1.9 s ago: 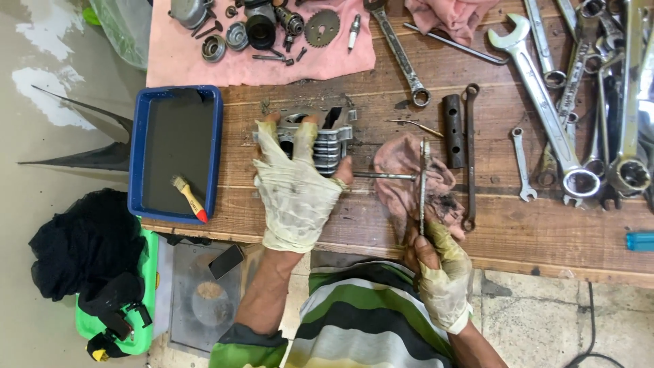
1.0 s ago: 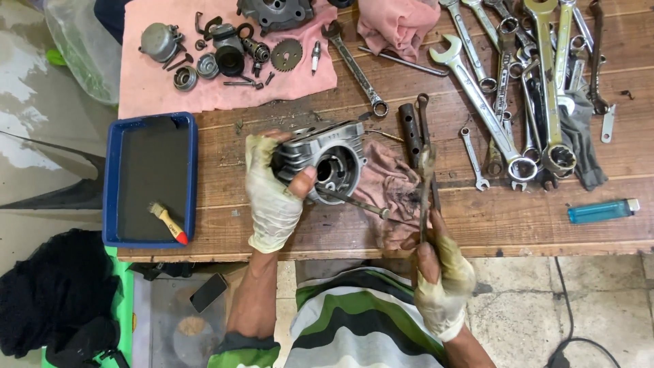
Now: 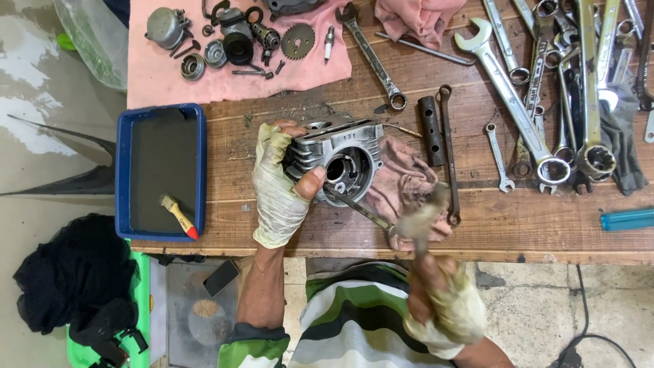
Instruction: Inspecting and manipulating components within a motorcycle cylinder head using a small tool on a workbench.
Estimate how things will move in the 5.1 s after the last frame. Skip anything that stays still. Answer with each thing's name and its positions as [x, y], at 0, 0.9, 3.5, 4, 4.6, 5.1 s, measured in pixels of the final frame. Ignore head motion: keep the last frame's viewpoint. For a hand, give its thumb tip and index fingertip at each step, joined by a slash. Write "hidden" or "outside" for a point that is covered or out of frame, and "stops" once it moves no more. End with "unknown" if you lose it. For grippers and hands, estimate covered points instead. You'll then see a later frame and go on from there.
finned metal cylinder head: [335, 162] [334, 160] [334, 164] [325, 169] [313, 162] [304, 164]
large dark combination wrench: [421, 245] [400, 233] [403, 244] [417, 220] [434, 205] [396, 251]
long thin steel bolt: [360, 209] [356, 207] [353, 211] [348, 232] [345, 227] [325, 216]
left hand: [322, 166]/[306, 134] [319, 165]/[303, 134] [317, 174]/[300, 139] [313, 190]/[295, 152] [299, 187]/[285, 151] [287, 178]/[272, 148]
right hand: [400, 288]/[401, 252] [407, 247]/[400, 214] [411, 251]/[405, 244] [399, 261]/[412, 237] [367, 257]/[404, 229] [404, 270]/[388, 262]

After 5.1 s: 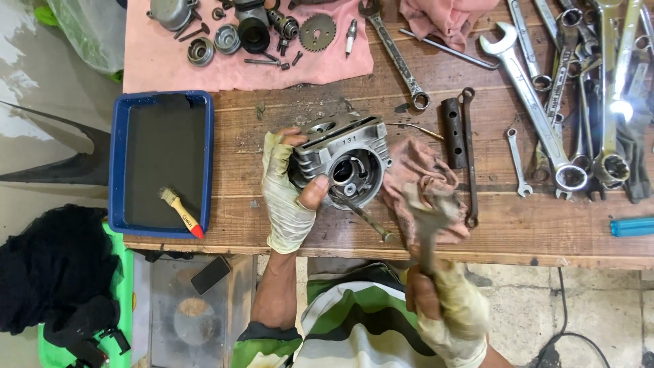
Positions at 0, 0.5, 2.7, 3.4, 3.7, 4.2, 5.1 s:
finned metal cylinder head: [341, 160] [345, 165] [354, 167] stops
large dark combination wrench: [427, 252] [468, 308] [402, 245] [418, 253] [467, 314] [419, 270] [456, 214]
long thin steel bolt: [362, 215] [369, 219] [372, 221] [375, 223] [372, 220] [377, 219] [378, 220]
left hand: [324, 174]/[306, 142] [330, 180]/[310, 147] [342, 182]/[320, 148] [344, 186]/[321, 150] stops
right hand: [436, 272]/[419, 264] [423, 282]/[416, 277] [405, 273]/[403, 263] [413, 291]/[436, 258] [439, 313]/[443, 282] [420, 288]/[418, 269] [451, 260]/[464, 241]

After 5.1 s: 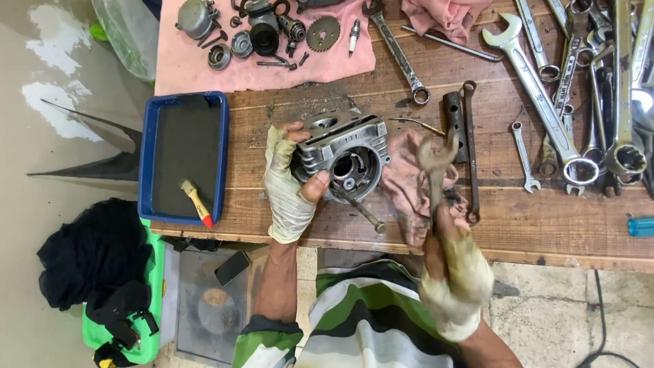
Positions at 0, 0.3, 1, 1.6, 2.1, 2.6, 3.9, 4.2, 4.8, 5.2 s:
large dark combination wrench: [436, 202] [393, 239] [402, 244] [415, 168] stops
long thin steel bolt: [358, 205] [344, 197] [345, 198] [363, 205] [365, 207] [364, 204] [366, 208] [371, 210] [422, 207] [501, 162]
left hand: [327, 170]/[309, 139] [319, 166]/[303, 137] [311, 164]/[297, 136] [324, 167]/[305, 134] [326, 169]/[308, 135] [327, 169]/[308, 135] [333, 170]/[313, 135] [332, 170]/[313, 137] [321, 170]/[305, 137] [324, 165]/[308, 134]
right hand: [433, 249]/[443, 228] [414, 276]/[402, 249] [408, 264]/[405, 231] [397, 221]/[407, 180] [371, 225]/[386, 205] [375, 218]/[393, 233] [391, 233]/[398, 233] [374, 236]/[393, 211] [457, 280]/[455, 253] [522, 189]/[523, 192]

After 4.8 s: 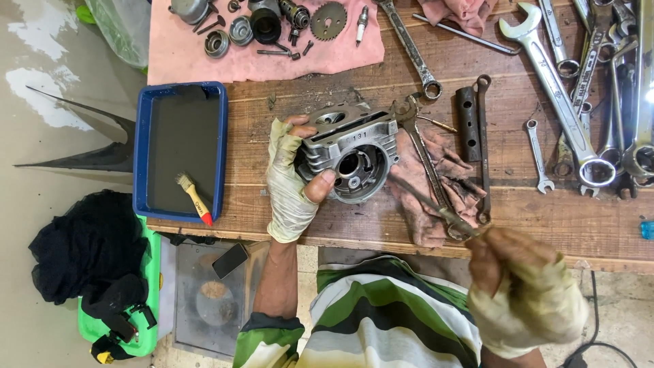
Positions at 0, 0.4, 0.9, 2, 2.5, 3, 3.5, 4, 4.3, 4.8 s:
finned metal cylinder head: [348, 152] [352, 148] [347, 148] [331, 142] [313, 152] [330, 153] [340, 150] [344, 148] [343, 144] [346, 141]
long thin steel bolt: [433, 205] [516, 159] [496, 149] stops
left hand: [333, 170]/[316, 133] [337, 164]/[318, 130] [334, 164]/[314, 128] [310, 177]/[297, 127] [287, 187]/[272, 138] [327, 188]/[307, 146] [338, 190]/[291, 141] [344, 194]/[294, 137] [342, 191]/[288, 134] [327, 186]/[279, 139]
right hand: [473, 284]/[474, 258] [543, 191]/[546, 194] [463, 183]/[471, 171] [338, 183]/[371, 107] [343, 190]/[373, 111] [355, 178]/[382, 120] [369, 172]/[391, 125] [376, 174]/[387, 134] [377, 170]/[389, 134] [378, 158]/[393, 132]

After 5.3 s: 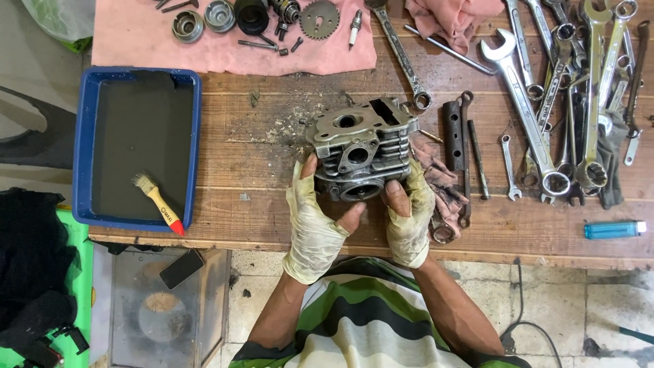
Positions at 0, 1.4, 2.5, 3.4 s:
finned metal cylinder head: [363, 150] [391, 119] [383, 136] [377, 146]
left hand: [365, 204]/[309, 155] [369, 135]/[346, 85] [377, 159]/[337, 106] [368, 168]/[330, 128]
right hand: [388, 173]/[392, 151] [412, 134]/[402, 138] [412, 134]/[405, 157] [407, 148]/[402, 158]

